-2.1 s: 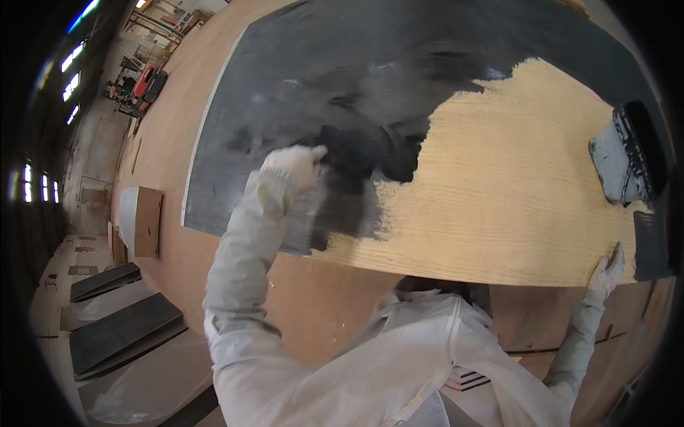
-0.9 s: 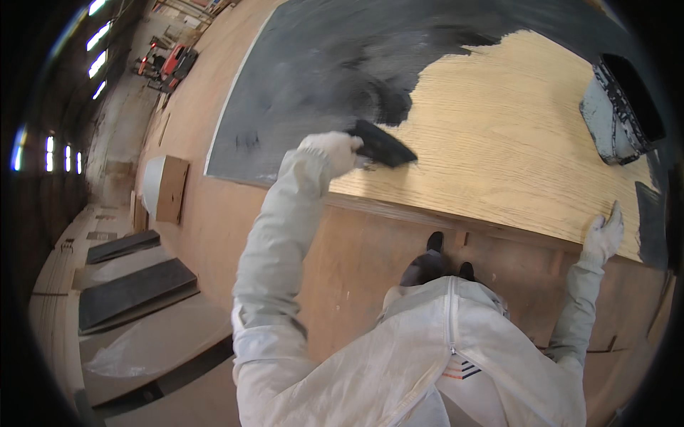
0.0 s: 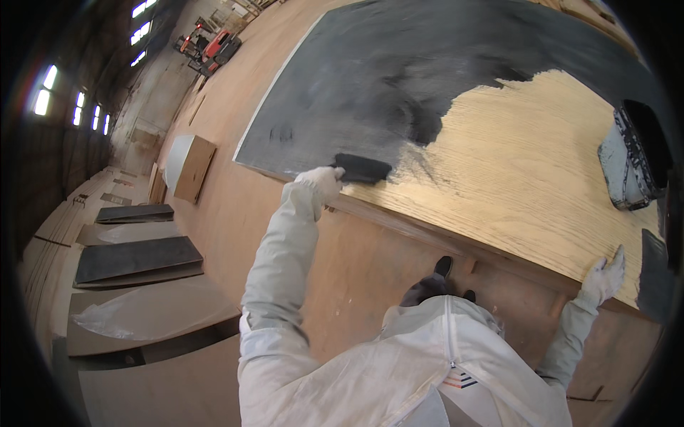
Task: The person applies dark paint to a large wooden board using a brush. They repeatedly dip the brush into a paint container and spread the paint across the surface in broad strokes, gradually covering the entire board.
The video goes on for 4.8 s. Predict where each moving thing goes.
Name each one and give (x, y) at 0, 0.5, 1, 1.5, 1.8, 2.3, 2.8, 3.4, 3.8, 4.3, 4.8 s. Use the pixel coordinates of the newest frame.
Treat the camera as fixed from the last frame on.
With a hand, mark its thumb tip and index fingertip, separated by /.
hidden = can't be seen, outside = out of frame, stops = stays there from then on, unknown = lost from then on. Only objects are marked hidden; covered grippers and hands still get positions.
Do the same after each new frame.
wide black paint spreader with handle: (360, 169) (382, 156) (443, 112) (479, 139) (515, 155) (522, 155) (621, 88) hidden hidden hidden hidden
paint-stained square bucket: (633, 156) (633, 156) (633, 156) (633, 156) (633, 156) (633, 156) (633, 156) (630, 155) (652, 171) hidden hidden
left hand: (337, 181)/(337, 170) (369, 165)/(368, 158) (431, 125)/(428, 116) (467, 160)/(466, 141) (507, 188)/(493, 160) (503, 259)/(506, 232) (570, 244)/(570, 228) (615, 130)/(609, 137) (640, 145)/(638, 145) unknown
right hand: (609, 258)/(624, 244) (605, 257)/(621, 243) (600, 254)/(619, 240) (599, 254)/(618, 243) (526, 223)/(539, 208) (529, 207)/(543, 189) (644, 154)/(646, 126) unknown

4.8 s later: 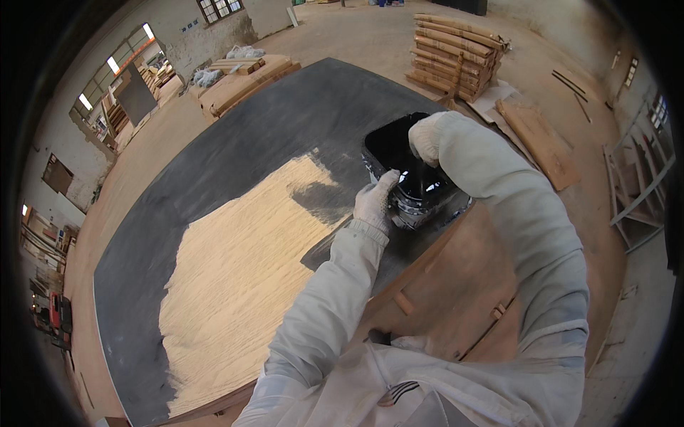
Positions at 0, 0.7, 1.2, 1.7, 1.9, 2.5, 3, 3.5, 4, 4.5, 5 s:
wide black paint spreader with handle: (417, 174) (437, 158) (451, 147) (339, 129) (255, 231) (212, 250) (278, 253) (302, 182) (288, 258) (244, 273) (261, 236)
left hand: (391, 170)/(395, 178) (410, 162)/(413, 168) (312, 230)/(310, 229) (222, 375)/(214, 373) (221, 375)/(215, 373) (222, 381)/(217, 376) (220, 387)/(217, 381) (218, 383)/(215, 378) (225, 385)/(220, 379) stops
right hand: (441, 159)/(426, 154) (456, 160)/(443, 151) (473, 146)/(457, 131) (374, 144)/(372, 120) (271, 235)/(274, 217) (222, 255)/(227, 252) (303, 257)/(302, 250) (321, 184)/(316, 179) (304, 270)/(304, 261) (260, 277)/(263, 269) (276, 239)/(280, 232)

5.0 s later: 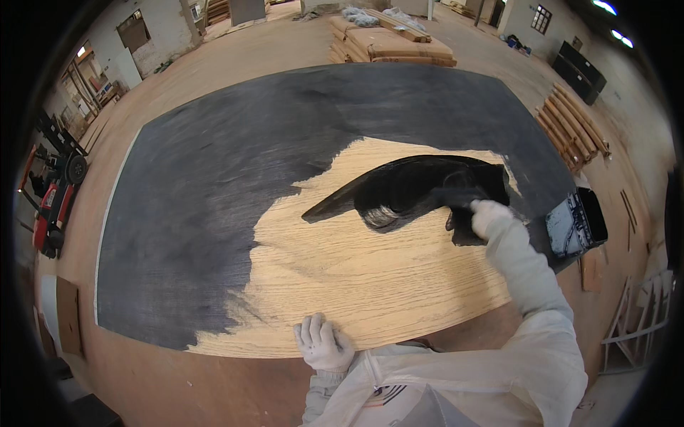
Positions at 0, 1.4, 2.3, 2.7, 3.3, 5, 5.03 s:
wide black paint spreader with handle: (456, 197) (321, 216) (286, 213) (263, 250) (337, 197) (492, 161) (499, 160)
right hand: (478, 210)/(475, 205) (348, 210)/(349, 208) (311, 210)/(306, 204) (299, 243)/(293, 239) (357, 206)/(352, 200) (503, 173)/(498, 170) (511, 169)/(507, 168)

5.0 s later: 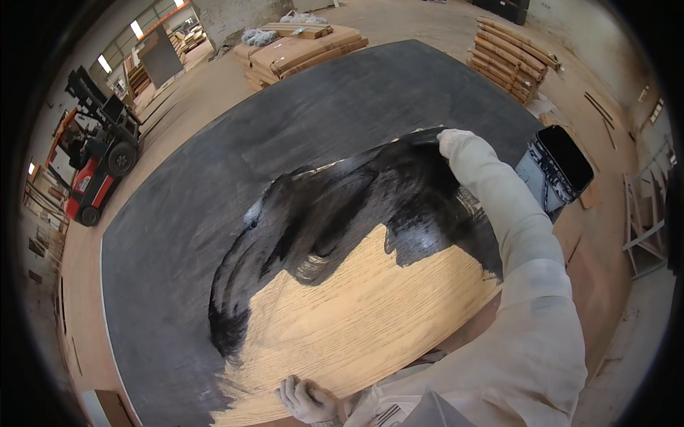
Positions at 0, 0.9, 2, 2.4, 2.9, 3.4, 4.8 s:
wide black paint spreader with handle: (423, 138) (448, 174) (470, 208) (474, 218) (455, 208) (489, 217) (427, 146)
right hand: (441, 142)/(438, 142) (474, 183)/(465, 171) (499, 220)/(487, 205) (505, 229)/(496, 213) (484, 220)/(470, 202) (517, 237)/(506, 221) (460, 154)/(444, 140)

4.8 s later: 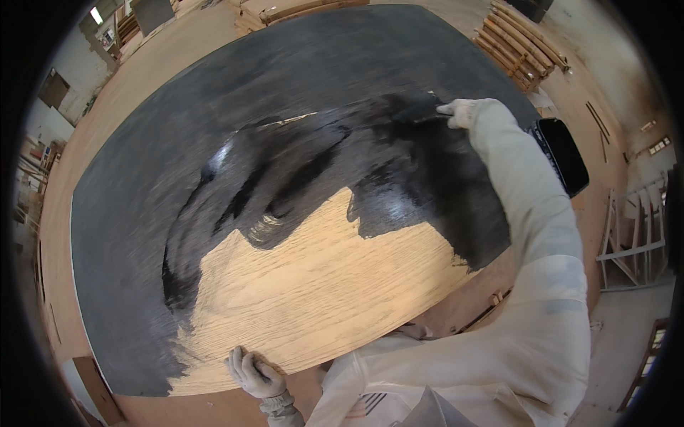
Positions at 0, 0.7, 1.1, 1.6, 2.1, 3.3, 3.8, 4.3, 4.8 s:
wide black paint spreader with handle: (419, 110) (440, 106) (441, 114) (396, 104) (316, 118) (221, 221) (289, 233) (264, 225) (222, 171)
left hand: (258, 363)/(250, 355) (256, 363)/(247, 354) (259, 363)/(250, 355) (260, 360)/(252, 353) (264, 358)/(257, 352) (271, 357)/(262, 351) (272, 356)/(261, 350) (279, 357)/(265, 348) (284, 357)/(269, 348)
right hand: (454, 126)/(439, 107) (469, 112)/(454, 98) (472, 124)/(459, 111) (420, 112)/(410, 98) (342, 117)/(333, 104) (249, 222)/(239, 210) (328, 231)/(318, 218) (303, 223)/(284, 208) (252, 159)/(232, 157)

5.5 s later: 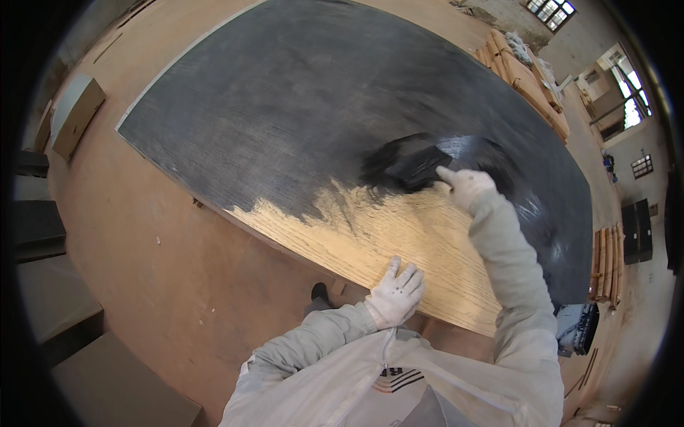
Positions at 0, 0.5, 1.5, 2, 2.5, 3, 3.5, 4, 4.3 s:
wide black paint spreader with handle: (420, 168) (493, 218) (448, 189) (439, 208) (413, 200) (439, 213) (488, 222) (500, 242) (505, 244)
left hand: (415, 303)/(422, 284) (396, 290)/(403, 279) (393, 289)/(401, 279) (392, 288)/(400, 278) (392, 287)/(400, 276) (390, 288)/(398, 276) (393, 285)/(403, 276) (388, 282)/(395, 274) (388, 282)/(395, 273)
right hand: (448, 188)/(439, 171) (496, 230)/(497, 230) (470, 215)/(468, 214) (465, 232)/(460, 231) (441, 228)/(438, 224) (461, 235)/(456, 232) (489, 249)/(487, 249) (508, 265)/(512, 255) (516, 272)/(518, 256)

